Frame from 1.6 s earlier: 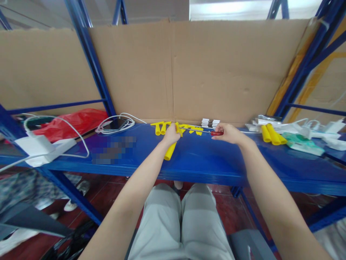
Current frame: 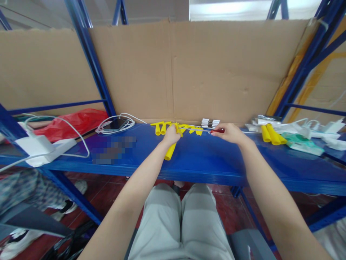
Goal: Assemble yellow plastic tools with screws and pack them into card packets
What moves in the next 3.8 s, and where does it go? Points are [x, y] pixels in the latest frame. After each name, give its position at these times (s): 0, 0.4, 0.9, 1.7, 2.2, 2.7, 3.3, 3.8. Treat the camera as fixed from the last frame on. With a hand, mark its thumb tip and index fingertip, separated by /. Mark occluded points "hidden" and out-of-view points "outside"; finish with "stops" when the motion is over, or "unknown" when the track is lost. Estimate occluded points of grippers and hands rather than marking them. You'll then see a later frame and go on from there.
red-handled screwdriver: [210, 130] [210, 131] [210, 132] [211, 133] [212, 136] [214, 138] [222, 141] [222, 141]
yellow plastic T-shaped tool: [171, 147] [172, 148] [171, 148] [172, 148] [172, 148] [174, 148] [175, 147] [179, 150]
left hand: [177, 136]/[179, 131] [178, 136]/[180, 131] [178, 135]/[179, 131] [178, 134]/[179, 129] [178, 134]/[180, 129] [180, 133]/[181, 127] [183, 132]/[181, 127] [188, 142]/[189, 133]
right hand: [212, 133]/[214, 133] [214, 133]/[216, 132] [213, 135]/[214, 134] [213, 137]/[215, 139] [211, 139]/[215, 142] [214, 141]/[217, 143] [228, 144]/[227, 145] [225, 142]/[224, 141]

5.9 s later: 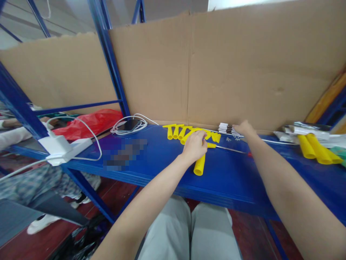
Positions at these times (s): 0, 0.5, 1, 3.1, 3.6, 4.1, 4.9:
yellow plastic T-shaped tool: [201, 160] [200, 165] [201, 161] [201, 132] [217, 143] [213, 143] [198, 134]
black and white card packet: [236, 129] [235, 129] [235, 120] [209, 129] [213, 126] [207, 118] [189, 114]
left hand: [202, 140]/[208, 138] [206, 142]/[210, 140] [203, 140]/[207, 138] [201, 121]/[205, 122] [206, 126]/[209, 129] [202, 115]/[204, 120] [181, 113]/[176, 106]
right hand: [231, 126]/[242, 124] [230, 127]/[239, 125] [242, 119]/[249, 116] [217, 134]/[215, 132] [217, 129]/[219, 131] [210, 120]/[210, 122] [188, 121]/[195, 110]

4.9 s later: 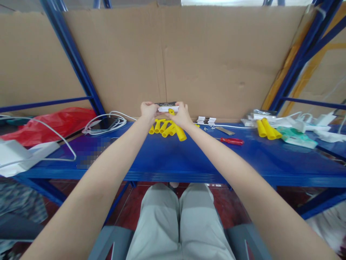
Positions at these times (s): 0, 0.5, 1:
yellow plastic T-shaped tool: [178, 126] [207, 123] [253, 133]
black and white card packet: [168, 108] [188, 115] [240, 119]
left hand: [160, 107]/[153, 100] [166, 115]/[164, 112] [163, 122]/[163, 121]
right hand: [167, 114]/[172, 104] [191, 112]/[189, 109] [241, 121]/[237, 117]

